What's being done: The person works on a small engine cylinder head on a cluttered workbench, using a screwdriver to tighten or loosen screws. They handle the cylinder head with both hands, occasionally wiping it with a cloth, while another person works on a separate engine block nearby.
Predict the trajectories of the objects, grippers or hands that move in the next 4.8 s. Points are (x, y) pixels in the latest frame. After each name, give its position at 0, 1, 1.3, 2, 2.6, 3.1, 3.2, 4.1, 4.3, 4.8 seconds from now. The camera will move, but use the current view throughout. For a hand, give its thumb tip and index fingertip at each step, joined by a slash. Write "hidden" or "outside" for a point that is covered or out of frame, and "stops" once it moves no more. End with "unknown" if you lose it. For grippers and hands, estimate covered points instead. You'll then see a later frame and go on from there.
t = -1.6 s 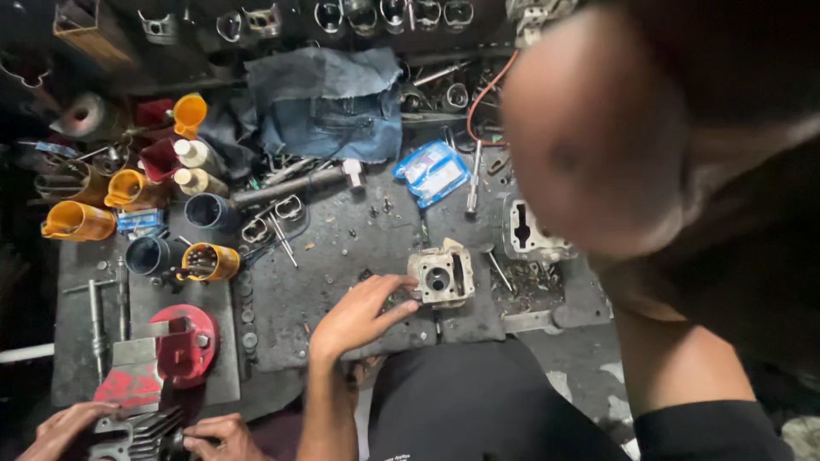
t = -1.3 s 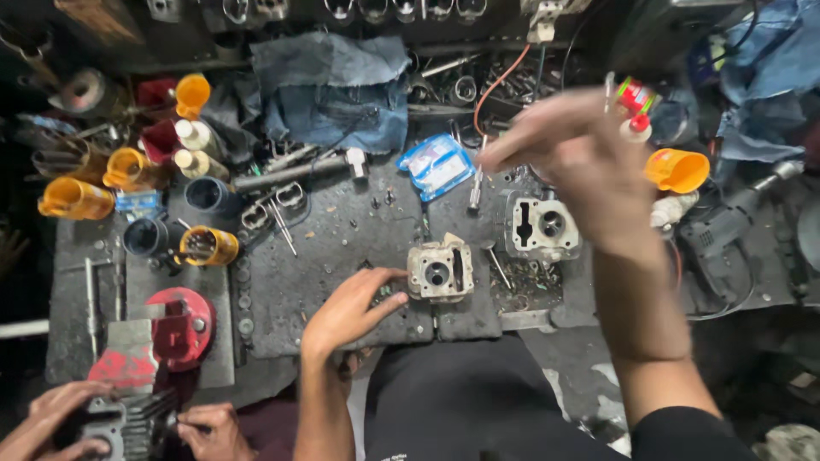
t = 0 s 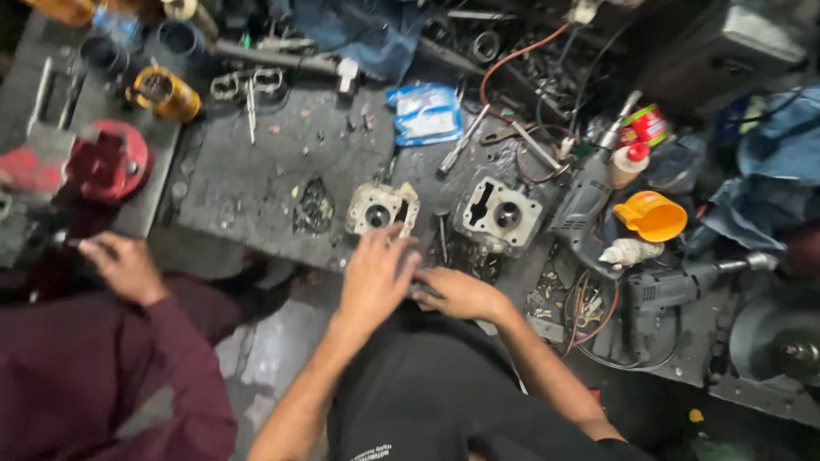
small aluminium cylinder head: (383, 213) (387, 222) (399, 218) (399, 221) (387, 205) stops
small thin metal screwdriver: hidden hidden hidden (455, 249) (410, 216) (412, 202) (409, 225) (404, 214) (406, 206) (412, 203)
left hand: (412, 259)/(411, 243) (373, 250)/(376, 228) (365, 240)/(366, 222) (373, 214)/(366, 206) (372, 186)/(363, 190) (374, 183)/(364, 189) stops
right hand: (417, 297)/(413, 280) (505, 140)/(492, 113) (522, 122)/(523, 107) (449, 276)/(444, 242) (416, 223)/(420, 216) (410, 218)/(414, 210) (409, 223)/(412, 215) (406, 220)/(409, 211) stops

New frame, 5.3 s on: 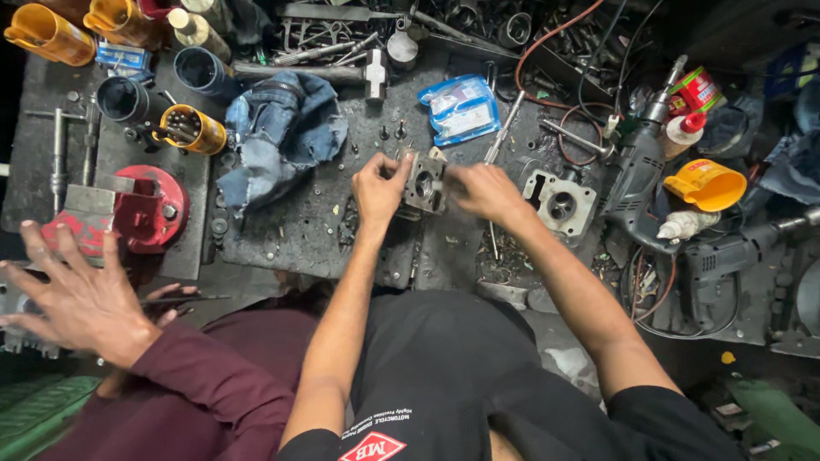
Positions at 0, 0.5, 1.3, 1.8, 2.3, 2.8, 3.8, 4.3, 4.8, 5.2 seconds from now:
small aluminium cylinder head: (424, 183) (426, 186) (425, 189) (424, 185) (422, 182) (425, 181) (421, 184) (423, 187) (427, 201) (427, 197)
small thin metal screwdriver: hidden hidden hidden (442, 200) hidden hidden hidden (473, 186) (438, 205) hidden
left hand: (408, 156)/(397, 170) (410, 157)/(399, 172) (409, 158)/(398, 172) (408, 157)/(397, 172) (406, 155)/(395, 172) (406, 155)/(395, 171) (402, 158)/(391, 171) (420, 226)/(405, 218) (427, 237)/(404, 168) (426, 235)/(404, 170)
right hand: (452, 195)/(447, 183) (450, 188)/(450, 178) (445, 189)/(449, 181) (440, 195)/(449, 191) (441, 194)/(448, 188) (455, 180)/(458, 172) (438, 194)/(442, 184) (461, 195)/(466, 187) (447, 213)/(443, 199) (451, 207)/(448, 199)

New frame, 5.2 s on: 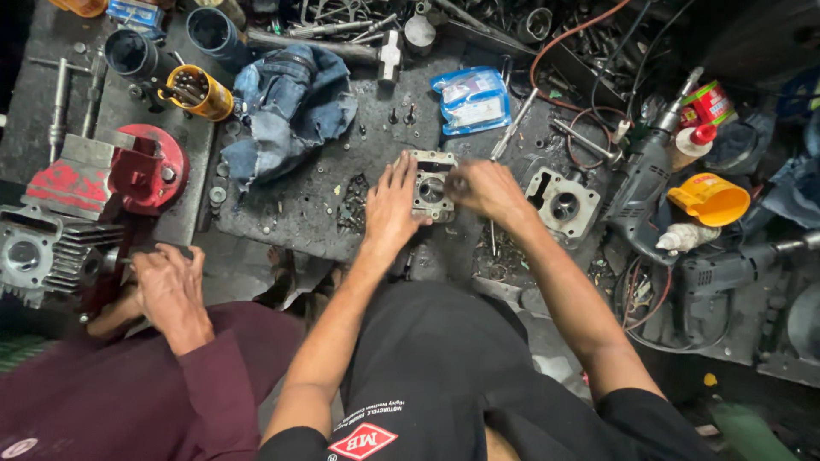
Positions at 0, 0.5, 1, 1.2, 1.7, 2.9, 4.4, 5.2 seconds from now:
small aluminium cylinder head: (430, 187) (444, 199) (446, 187) (444, 183) (433, 177) (441, 173) (430, 172) (422, 169)
left hand: (427, 225)/(410, 157) (438, 233)/(427, 170) (440, 222)/(429, 159) (438, 218)/(430, 151) (426, 214)/(415, 147) (430, 204)/(414, 145) (422, 201)/(411, 143) (428, 157)/(404, 161)
right hand: (454, 198)/(452, 190) (456, 210)/(457, 202) (464, 205)/(461, 195) (466, 200)/(461, 188) (453, 193)/(453, 185) (457, 193)/(461, 180) (458, 187)/(449, 182) (478, 210)/(472, 204)

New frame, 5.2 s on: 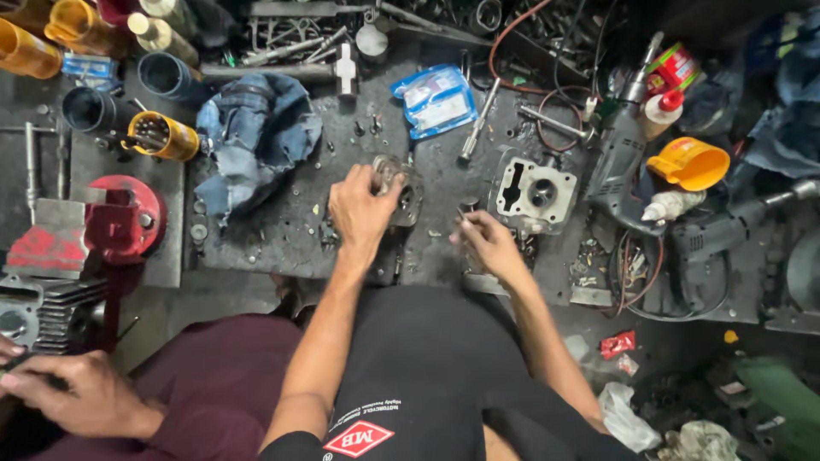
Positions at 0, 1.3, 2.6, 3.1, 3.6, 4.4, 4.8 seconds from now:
small aluminium cylinder head: (397, 192) (403, 202) (400, 204) (405, 202) (403, 199) (410, 202) (415, 202)
small thin metal screwdriver: (461, 228) (424, 206) (430, 193) (433, 203) (417, 201) (430, 192) (438, 196)
left hand: (402, 179)/(378, 186) (404, 171)/(400, 158) (401, 168)/(398, 157) (395, 167)/(393, 159) (386, 178)/(403, 168) (401, 168)/(399, 137) (404, 177)/(417, 153)
right hand: (462, 225)/(455, 218) (421, 215)/(430, 213) (432, 207)/(434, 196) (438, 207)/(448, 200) (420, 202)/(431, 199) (431, 197)/(444, 188) (433, 200)/(447, 193)

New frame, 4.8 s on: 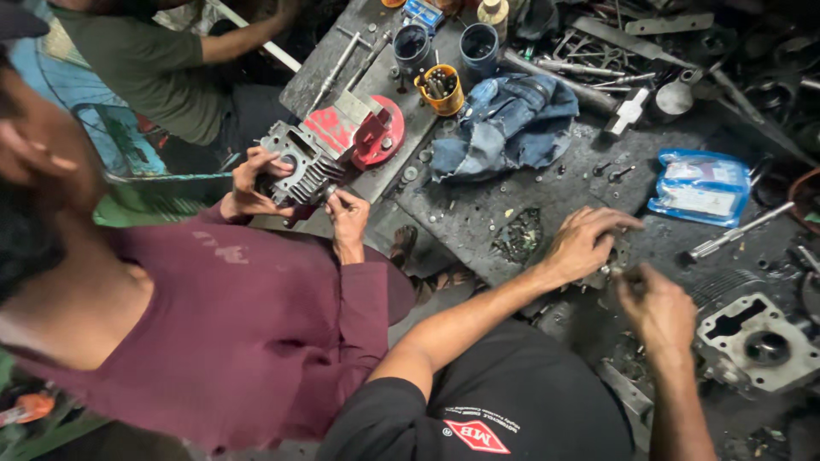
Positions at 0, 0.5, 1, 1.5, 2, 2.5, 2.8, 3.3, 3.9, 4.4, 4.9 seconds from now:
small aluminium cylinder head: (602, 266) (590, 262) (585, 261) (593, 271) (592, 280) (594, 279) (589, 278) (587, 266) (586, 266) (582, 269) (604, 275)
small thin metal screwdriver: (621, 274) (602, 273) (600, 266) (602, 281) hidden hidden hidden hidden (600, 267) (611, 301) (610, 286)
left hand: (605, 239)/(635, 226) (589, 241)/(612, 241) (582, 241)/(602, 244) (587, 249)/(609, 251) (583, 255)/(598, 260) (589, 253)/(599, 258) (589, 251)/(598, 255) (589, 244)/(598, 247) (585, 248)/(605, 253) (564, 242)/(584, 242) (572, 247)/(594, 244)
right hand: (616, 275)/(631, 276) (600, 278)/(612, 281) (601, 271)/(612, 275) (601, 275)/(610, 280) (599, 286)/(606, 284) (601, 298)/(610, 295) (597, 294)/(604, 287) (588, 292)/(600, 288) (598, 278)/(608, 274) (603, 304)/(603, 305) (612, 290)/(618, 285)

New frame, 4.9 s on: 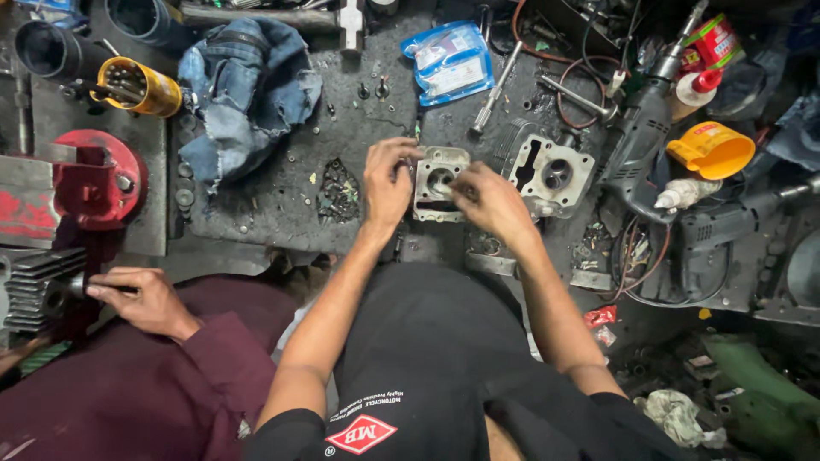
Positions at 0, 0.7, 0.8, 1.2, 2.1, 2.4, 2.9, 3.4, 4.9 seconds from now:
small aluminium cylinder head: (441, 183) (436, 191) (436, 191) (437, 192) (438, 182) (434, 185) (444, 181) (415, 186) (454, 176)
left hand: (400, 170)/(417, 159) (410, 182)/(435, 164) (410, 182)/(435, 165) (419, 180)/(436, 156) (434, 226)/(417, 138) (433, 224)/(417, 139) (437, 184)/(419, 135) (394, 168)/(385, 168) (442, 217)/(435, 153)
right hand: (454, 191)/(458, 183) (455, 197)/(455, 190) (454, 201)/(453, 193) (451, 208)/(452, 197) (450, 181)/(452, 174) (450, 183)/(454, 182) (496, 198)/(498, 189) (495, 205)/(496, 197) (464, 192)/(469, 183)

